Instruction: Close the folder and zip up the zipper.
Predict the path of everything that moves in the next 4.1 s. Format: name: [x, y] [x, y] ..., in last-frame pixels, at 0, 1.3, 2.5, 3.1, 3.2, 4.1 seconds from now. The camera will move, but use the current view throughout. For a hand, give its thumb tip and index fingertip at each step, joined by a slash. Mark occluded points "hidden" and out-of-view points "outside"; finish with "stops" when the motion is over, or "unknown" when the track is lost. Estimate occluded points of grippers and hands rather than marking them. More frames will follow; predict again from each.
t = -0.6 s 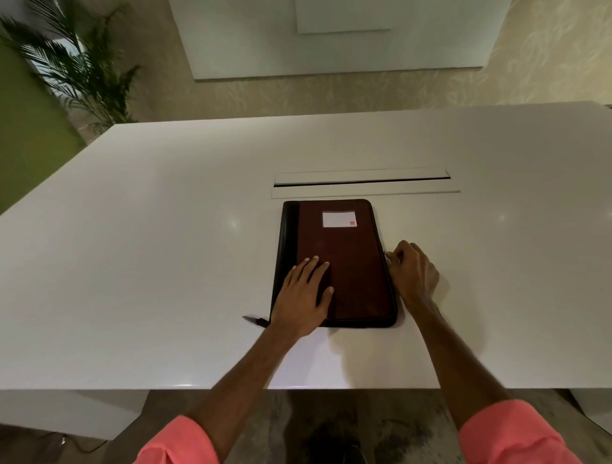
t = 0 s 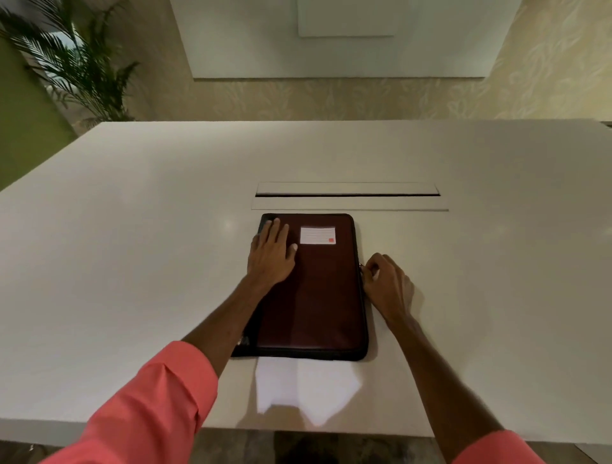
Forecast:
small metal zipper pull: [363, 268] [353, 216] [301, 210] [270, 210] [268, 211] hidden
left hand: [294, 243]/[284, 223] [289, 242]/[278, 224] [282, 239]/[276, 218] [282, 239]/[276, 218] [282, 240]/[276, 219] [279, 224]/[274, 208]
right hand: [367, 269]/[372, 276] [356, 218]/[356, 221] [300, 209]/[301, 210] [270, 207]/[270, 209] [268, 207]/[268, 210] [316, 224]/[324, 209]

